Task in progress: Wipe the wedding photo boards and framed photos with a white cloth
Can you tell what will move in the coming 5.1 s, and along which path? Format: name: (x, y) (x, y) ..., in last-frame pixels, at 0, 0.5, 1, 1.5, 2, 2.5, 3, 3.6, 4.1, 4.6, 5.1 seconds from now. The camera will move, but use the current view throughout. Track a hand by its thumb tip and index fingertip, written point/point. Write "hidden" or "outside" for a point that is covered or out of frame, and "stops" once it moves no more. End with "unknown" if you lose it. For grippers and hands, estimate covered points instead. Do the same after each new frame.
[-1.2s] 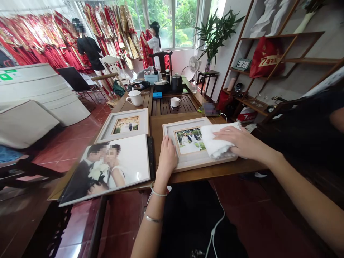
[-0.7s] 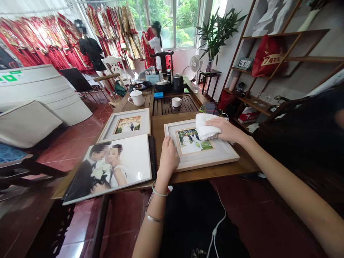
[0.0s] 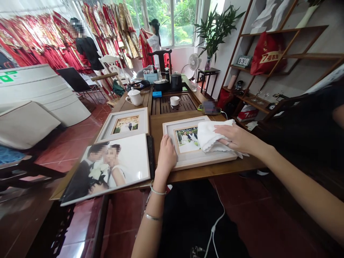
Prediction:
white cloth: (214, 135) (214, 135) (214, 135) (214, 136) (211, 131) (209, 127) (212, 132) (200, 122) (223, 154) (204, 129) (203, 133)
right hand: (219, 140)/(212, 136) (220, 144)/(212, 138) (216, 145)/(211, 137) (211, 140)/(211, 138) (208, 142)/(206, 124) (212, 135)/(209, 127) (215, 141)/(211, 131) (203, 126)/(200, 124) (228, 158)/(217, 152) (205, 134)/(202, 129) (203, 134)/(199, 130)

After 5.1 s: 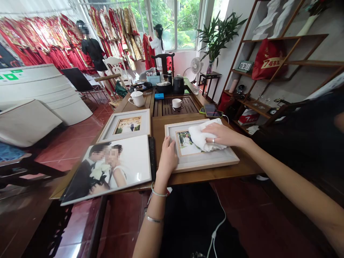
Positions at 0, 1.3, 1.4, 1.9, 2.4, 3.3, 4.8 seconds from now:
white cloth: (204, 135) (198, 127) (196, 126) (199, 159) (200, 148) hidden (219, 150)
left hand: (171, 151)/(176, 142) (171, 152)/(177, 142) (171, 152)/(177, 142) (172, 151)/(177, 142) (171, 152)/(177, 142) (172, 147)/(176, 141) (178, 149)/(177, 140)
right hand: (205, 137)/(201, 133) (198, 128)/(197, 125) (195, 128)/(194, 124) (203, 165)/(193, 159) (202, 151)/(197, 145) unknown

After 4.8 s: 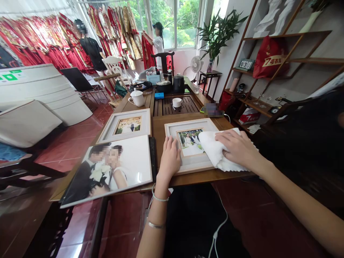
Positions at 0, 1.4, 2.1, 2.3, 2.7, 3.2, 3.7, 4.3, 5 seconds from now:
white cloth: (220, 150) (207, 121) (226, 157) (223, 150) (206, 119) (208, 147) (217, 143) (200, 120) (221, 165)
left hand: (179, 149)/(178, 140) (177, 149)/(178, 143) (172, 152)/(178, 141) stops
right hand: (226, 148)/(216, 141) (213, 125)/(208, 116) (245, 166)/(215, 155) (241, 161)/(216, 148) (215, 129)/(204, 117) (222, 157)/(196, 150) (233, 153)/(211, 144) (205, 126)/(194, 119) (247, 179)/(212, 167)

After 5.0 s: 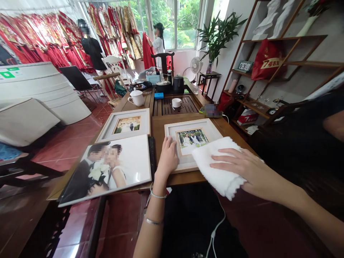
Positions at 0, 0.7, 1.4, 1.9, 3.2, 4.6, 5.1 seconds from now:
white cloth: (219, 165) (198, 120) (198, 150) (176, 126) (223, 144) (209, 128) (203, 125)
left hand: (171, 152)/(176, 142) (171, 151)/(176, 142) (173, 140)/(172, 135) (170, 135)/(164, 128) (172, 146)/(173, 137) (170, 149)/(173, 138) (171, 149)/(174, 136)
right hand: (244, 178)/(210, 167) (202, 127)/(193, 120) (210, 154)/(192, 151) (181, 132)/(168, 127) (240, 153)/(216, 147) (215, 138)/(206, 127) (204, 134)/(200, 127)

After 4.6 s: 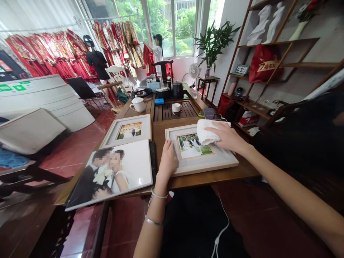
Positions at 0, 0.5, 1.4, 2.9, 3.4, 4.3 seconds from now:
white cloth: (209, 131) (202, 128) (205, 130) (205, 123) (201, 139) (204, 128)
right hand: (214, 141)/(205, 130) (203, 137)/(199, 131) (208, 137)/(202, 129) (210, 131)/(202, 122) (210, 147)/(195, 141) (211, 135)/(201, 127)

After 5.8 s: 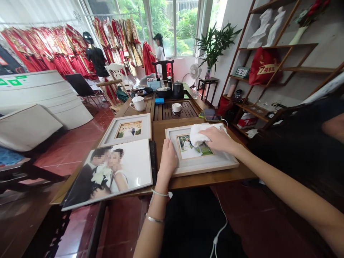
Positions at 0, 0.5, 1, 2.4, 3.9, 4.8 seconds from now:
white cloth: (202, 134) (184, 140) (190, 136) (226, 153) (211, 138) (208, 161)
left hand: (171, 152)/(173, 138) (171, 151)/(175, 138) (173, 146)/(174, 140) (175, 147)/(175, 141) (171, 150)/(178, 142) (171, 151)/(178, 143)
right hand: (209, 141)/(198, 136) (191, 147)/(178, 142) (199, 142)/(184, 134) (238, 164)/(216, 160) (219, 148)/(204, 140) (229, 169)/(205, 167)

